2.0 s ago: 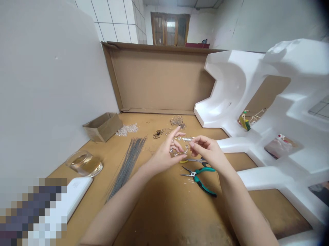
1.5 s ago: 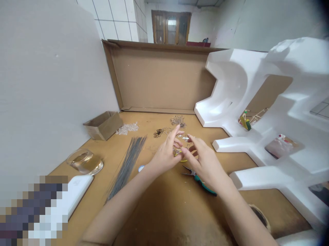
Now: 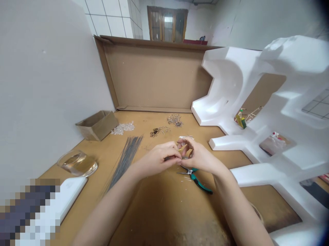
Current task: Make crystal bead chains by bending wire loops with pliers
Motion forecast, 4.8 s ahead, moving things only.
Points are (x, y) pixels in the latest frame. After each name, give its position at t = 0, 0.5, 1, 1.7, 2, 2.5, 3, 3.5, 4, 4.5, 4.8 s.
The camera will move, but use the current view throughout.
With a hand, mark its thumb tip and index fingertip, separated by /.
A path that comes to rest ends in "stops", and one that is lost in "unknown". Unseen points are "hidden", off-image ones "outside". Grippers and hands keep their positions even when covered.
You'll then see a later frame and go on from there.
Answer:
crystal bead wire bracelet: (183, 150) (182, 149) (182, 153) (182, 147) (185, 143) (178, 147) (178, 142) (174, 148) (176, 139) (176, 142) (174, 139)
left hand: (180, 159)/(182, 164) (177, 155)/(179, 147) (177, 156)/(180, 159) (177, 152)/(180, 141) (176, 149)/(179, 140) (183, 153)/(183, 148) (181, 147)/(175, 141) (185, 154)/(183, 148) (171, 136)/(169, 135) (179, 146)/(177, 140) (177, 147)/(174, 137)
right hand: (179, 163)/(178, 142) (181, 160)/(180, 141) (178, 167)/(177, 151) (177, 154)/(178, 143) (189, 134)/(182, 136) (180, 139)/(178, 141) (179, 146)/(180, 127) (176, 146)/(173, 136) (192, 131)/(187, 134) (185, 139)/(182, 129) (178, 147)/(177, 132)

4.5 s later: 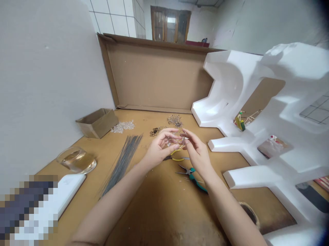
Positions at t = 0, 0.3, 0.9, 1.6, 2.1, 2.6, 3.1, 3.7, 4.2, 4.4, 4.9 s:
left hand: (179, 146)/(177, 140) (177, 147)/(175, 137) (179, 147)/(178, 139) (169, 136)/(170, 133) (171, 137)/(172, 135) (176, 139)/(178, 141) (175, 138)/(178, 138) (176, 141)/(176, 141) (178, 145)/(178, 145) (178, 145)/(179, 145) (169, 134)/(169, 135)
right hand: (186, 139)/(182, 129) (178, 147)/(177, 132) (183, 145)/(182, 132) (180, 154)/(178, 132) (185, 143)/(180, 136) (184, 143)/(181, 137) (184, 141)/(181, 137) (188, 138)/(186, 134) (187, 139)/(185, 135) (186, 139)/(185, 135) (189, 135)/(184, 131)

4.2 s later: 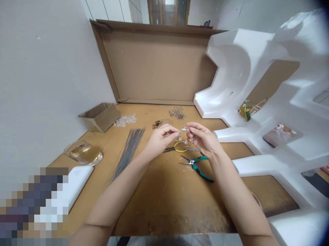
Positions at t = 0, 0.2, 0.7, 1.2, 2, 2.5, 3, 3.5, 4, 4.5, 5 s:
left hand: (181, 135)/(181, 135) (181, 136)/(182, 135) (171, 125)/(171, 126) (173, 125)/(172, 125) (174, 129)/(176, 127) (178, 140)/(182, 126) (178, 136)/(173, 129) (178, 135)/(177, 128) (180, 139)/(181, 128) (179, 140)/(178, 139) (184, 144)/(182, 145)
right hand: (190, 129)/(188, 125) (189, 129)/(187, 125) (192, 125)/(187, 121) (190, 127)/(187, 119) (189, 128)/(186, 122) (188, 130)/(184, 126) (191, 129)/(187, 122) (183, 140)/(183, 124) (188, 135)/(185, 126) (182, 144)/(180, 128) (187, 140)/(182, 123)

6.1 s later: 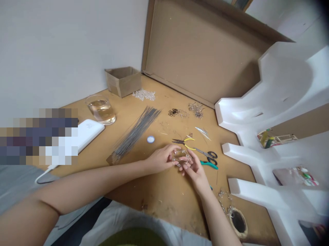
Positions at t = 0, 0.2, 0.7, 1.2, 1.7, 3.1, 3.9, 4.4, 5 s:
left hand: (177, 163)/(181, 150) (177, 164)/(181, 151) (178, 169)/(182, 156) (174, 164)/(181, 151) (176, 160)/(180, 153) (178, 152)/(178, 152) (178, 153)/(178, 151) (177, 151)/(177, 151) (180, 156)/(177, 155)
right hand: (184, 165)/(187, 151) (188, 161)/(187, 153) (184, 167)/(186, 155) (188, 162)/(189, 154) (190, 161)/(190, 154) (189, 160)/(186, 156) (192, 159)/(190, 156) (190, 159)/(185, 158) (192, 160)/(188, 156)

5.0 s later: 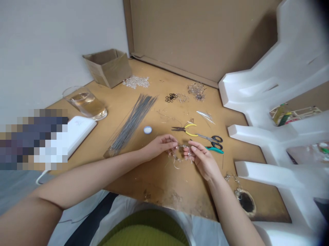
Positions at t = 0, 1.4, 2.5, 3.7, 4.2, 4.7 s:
crystal bead wire bracelet: (180, 153) (179, 148) (180, 149) (182, 153) (181, 145) (183, 149)
left hand: (179, 144)/(177, 144) (176, 139)/(176, 142) (177, 141)/(175, 142) (177, 143)/(175, 145) (174, 136)/(172, 136) (175, 142)/(175, 139)

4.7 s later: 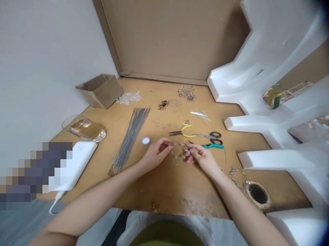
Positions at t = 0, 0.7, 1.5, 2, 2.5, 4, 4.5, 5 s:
crystal bead wire bracelet: (180, 152) (180, 154) (177, 157) (172, 158) (172, 158) (176, 163) (175, 161) (174, 162)
left hand: (172, 147)/(172, 144) (180, 170)/(178, 137) (174, 148)/(174, 151) (169, 146)/(170, 148) (162, 139)/(166, 137) (174, 157)/(173, 158) (175, 153)/(176, 157) (178, 155)/(176, 156)
right hand: (188, 150)/(187, 147) (186, 152)/(183, 148) (187, 151)/(184, 148) (205, 127)/(203, 126) (203, 122)/(206, 119) (182, 160)/(181, 163) (179, 156)/(179, 159) (179, 157)/(180, 156)

